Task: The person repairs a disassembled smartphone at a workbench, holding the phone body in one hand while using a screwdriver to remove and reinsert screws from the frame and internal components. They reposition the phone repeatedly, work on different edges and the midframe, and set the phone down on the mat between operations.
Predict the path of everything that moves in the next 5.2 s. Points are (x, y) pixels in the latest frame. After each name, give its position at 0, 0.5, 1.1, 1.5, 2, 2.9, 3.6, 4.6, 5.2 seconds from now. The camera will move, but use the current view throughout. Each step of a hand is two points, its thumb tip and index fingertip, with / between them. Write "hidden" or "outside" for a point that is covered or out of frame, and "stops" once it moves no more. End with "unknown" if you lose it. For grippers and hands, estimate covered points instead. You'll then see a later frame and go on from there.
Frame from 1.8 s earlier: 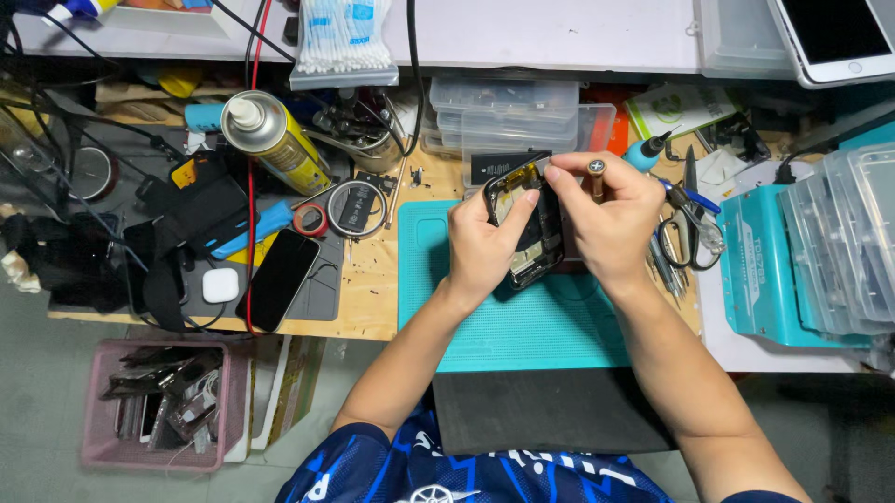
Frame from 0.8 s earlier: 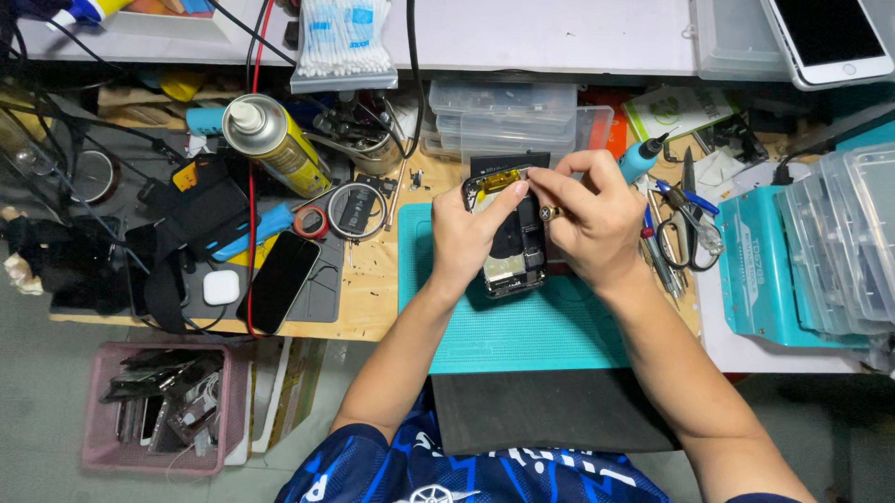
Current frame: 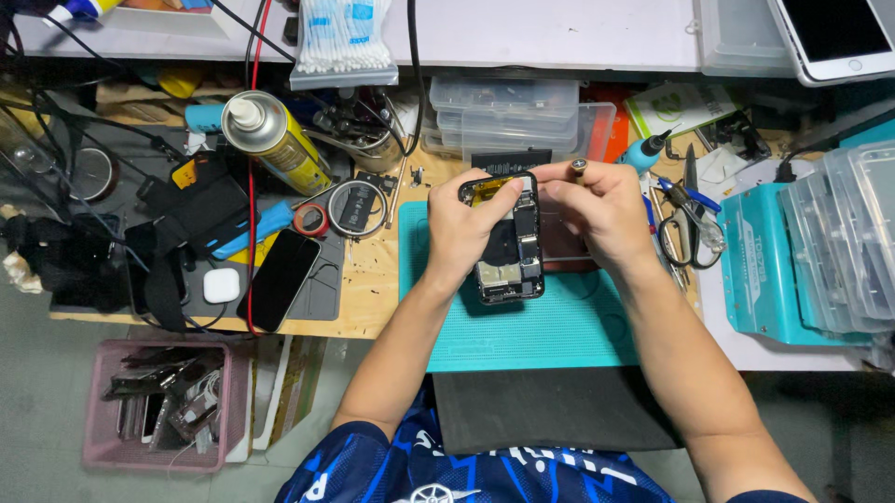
disassembled smartphone body: (505, 240) (593, 179) (636, 203) (671, 183) (700, 189) outside outside stops
gold precision screwdriver: (578, 179) (669, 134) (780, 155) (786, 126) (775, 135) outside outside outside outside
left hand: (519, 185)/(512, 192) (598, 131)/(587, 139) (617, 141)/(598, 143) (651, 129)/(631, 130) (684, 144)/(666, 140) outside outside outside outside
right hand: (553, 188)/(538, 174) (664, 109)/(631, 126) (756, 165)/(755, 154) (770, 138)/(771, 129) (759, 144)/(762, 138) outside outside outside outside

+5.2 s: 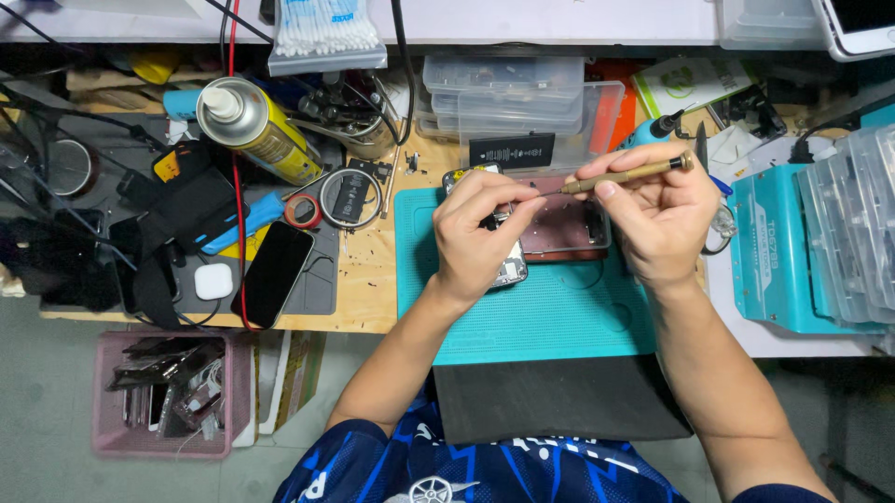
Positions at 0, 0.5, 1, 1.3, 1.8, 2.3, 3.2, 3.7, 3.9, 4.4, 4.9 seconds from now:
disassembled smartphone body: (494, 226) (457, 226) (434, 220) (419, 218) (399, 231) (380, 239) (368, 244) stops
gold precision screwdriver: (621, 177) (563, 165) (547, 175) (532, 188) (502, 193) (442, 213) (419, 228) stops
left hand: (538, 203)/(530, 193) (438, 185)/(399, 148) (420, 197)/(412, 163) (399, 195)/(406, 168) (385, 197)/(427, 188) (402, 201)/(413, 197) (389, 205)/(402, 205) stops
right hand: (607, 183)/(625, 164) (553, 169)/(566, 155) (528, 178)/(541, 166) (530, 184)/(544, 178) (480, 197)/(478, 172) (430, 202)/(423, 188) (405, 220)/(402, 204) stops

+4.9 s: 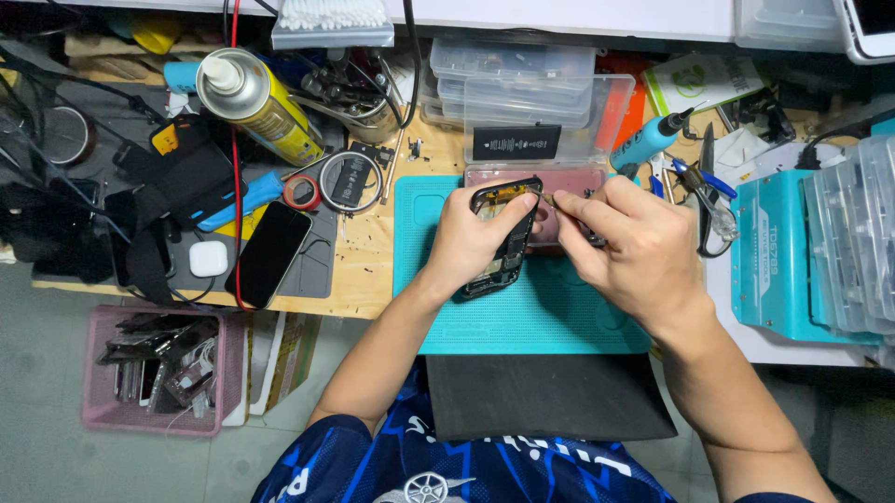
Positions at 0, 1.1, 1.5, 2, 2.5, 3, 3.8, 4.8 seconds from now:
disassembled smartphone body: (499, 238) (501, 237) (500, 240) (520, 240) (517, 243) (466, 242) (459, 241) (506, 244)
gold precision screwdriver: (586, 228) (586, 227) (586, 231) (616, 207) (583, 203) (521, 197) (514, 202) (580, 214)
left hand: (531, 198)/(540, 197) (530, 197)/(539, 196) (528, 200)/(535, 198) (528, 191)/(516, 149) (527, 201)/(521, 186) (468, 202)/(461, 191) (461, 202)/(457, 196) (514, 206)/(511, 199)
right hand: (561, 214)/(564, 200) (561, 215)/(560, 200) (566, 218)/(565, 203) (603, 209)/(599, 190) (574, 203)/(563, 190) (514, 204)/(507, 187) (506, 209)/(499, 192) (562, 218)/(557, 201)

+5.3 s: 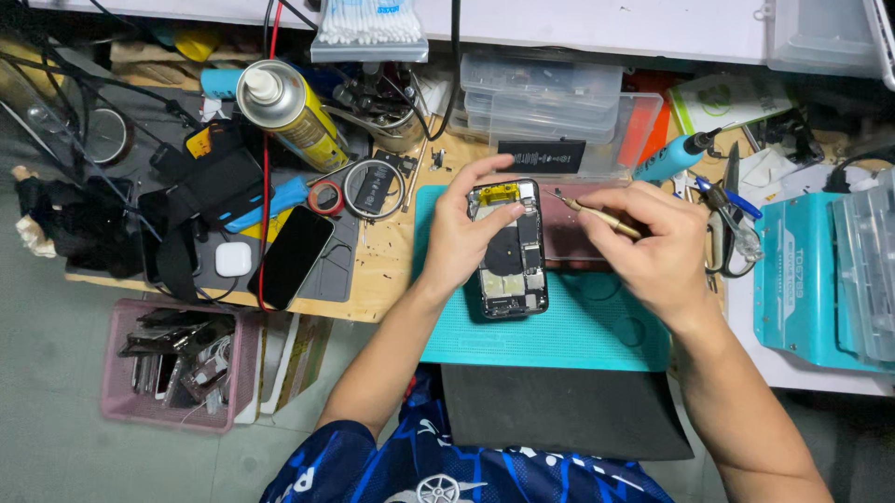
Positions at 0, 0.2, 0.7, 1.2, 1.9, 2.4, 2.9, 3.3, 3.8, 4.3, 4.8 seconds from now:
disassembled smartphone body: (509, 250) (503, 253) (510, 241) (510, 246) (510, 248) (512, 247) (510, 251) (509, 253) (511, 249) (525, 248) (527, 249)
gold precision screwdriver: (603, 218) (612, 222) (614, 223) (598, 234) (592, 238) (588, 239) (582, 241) (580, 242) (589, 230) (613, 234) (601, 226)
left hand: (520, 210)/(508, 168) (523, 213)/(510, 163) (537, 208)/(533, 194) (539, 206)/(530, 208) (543, 206)/(532, 204) (539, 208)/(530, 198) (539, 211)/(529, 201) (536, 211)/(528, 200) (540, 201)/(528, 193) (557, 197)/(543, 189) (554, 197)/(540, 191)
right hand: (588, 216)/(590, 200) (592, 217)/(593, 200) (597, 216)/(596, 198) (583, 225)/(582, 207) (573, 224)/(574, 208) (570, 229)/(573, 216) (567, 233)/(567, 218) (557, 233)/(561, 218) (557, 218)/(565, 202) (585, 216)/(592, 202) (583, 216)/(590, 204)

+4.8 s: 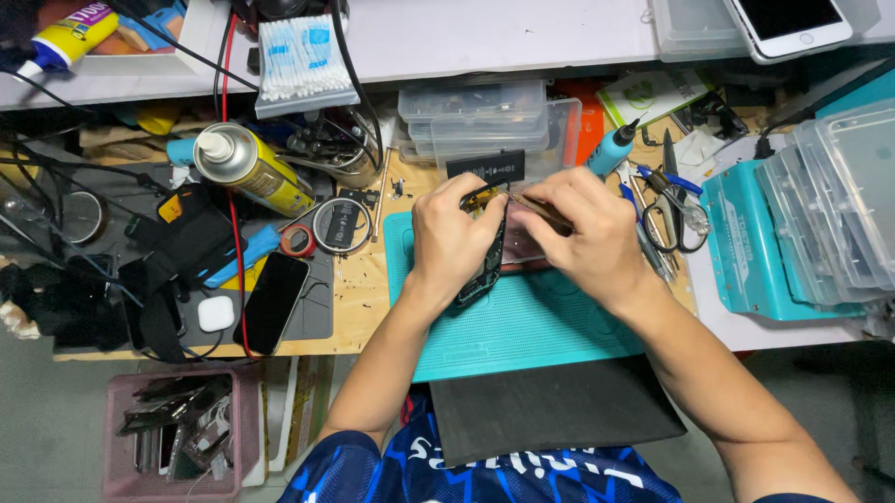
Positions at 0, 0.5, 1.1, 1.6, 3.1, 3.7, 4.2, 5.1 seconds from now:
disassembled smartphone body: (485, 247) (482, 246) (461, 233) (482, 244) (422, 234) (431, 194) (440, 185) (503, 215)
gold precision screwdriver: (544, 212) (547, 213) (548, 197) (527, 203) (571, 171) (570, 169) (555, 196) (607, 167)
left hand: (500, 195)/(487, 192) (497, 193)/(486, 192) (475, 182)/(462, 181) (483, 198)/(480, 188) (367, 201)/(374, 192) (367, 187)/(378, 169) (378, 182)/(382, 158) (476, 214)/(476, 194)
right hand: (526, 206)/(529, 194) (522, 205)/(525, 192) (546, 198)/(533, 182) (511, 215)/(507, 209) (561, 170)/(549, 143) (553, 179)/(547, 178) (542, 207)/(542, 202) (608, 161)/(599, 160)

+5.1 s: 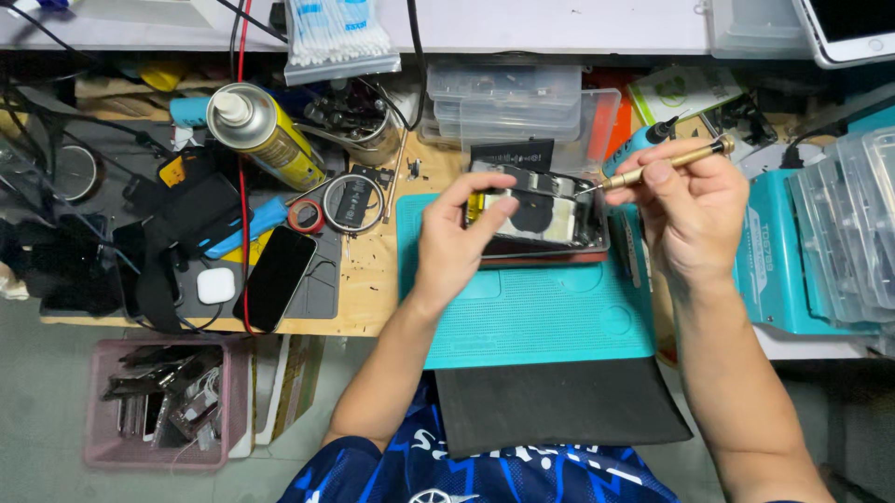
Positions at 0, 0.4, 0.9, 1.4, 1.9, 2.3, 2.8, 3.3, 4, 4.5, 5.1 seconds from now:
disassembled smartphone body: (536, 208) (565, 214) (557, 214) (578, 220) (570, 206) (567, 212) (567, 219) (567, 220) (545, 226) stops
gold precision screwdriver: (654, 168) (635, 175) (630, 180) (665, 185) (624, 231) (627, 225) (631, 232) (631, 234) (610, 220) (580, 223) (578, 223)
left hand: (508, 205)/(509, 184) (556, 219)/(546, 201) (547, 211)/(540, 205) (566, 211)/(562, 205) (556, 203)/(550, 197) (555, 211)/(547, 202) (555, 217)/(551, 207) (555, 218)/(551, 208) (509, 193)/(514, 167) (508, 194)/(516, 179) (510, 197)/(516, 179)
right hand: (656, 161)/(646, 158) (639, 170)/(632, 167) (621, 180)/(619, 172) (651, 193)/(714, 140) (594, 232)/(593, 210) (604, 225)/(605, 208) (601, 232)/(602, 212) (600, 231)/(600, 215) (586, 214)/(591, 200) (563, 218)/(566, 203) (561, 217)/(564, 202)

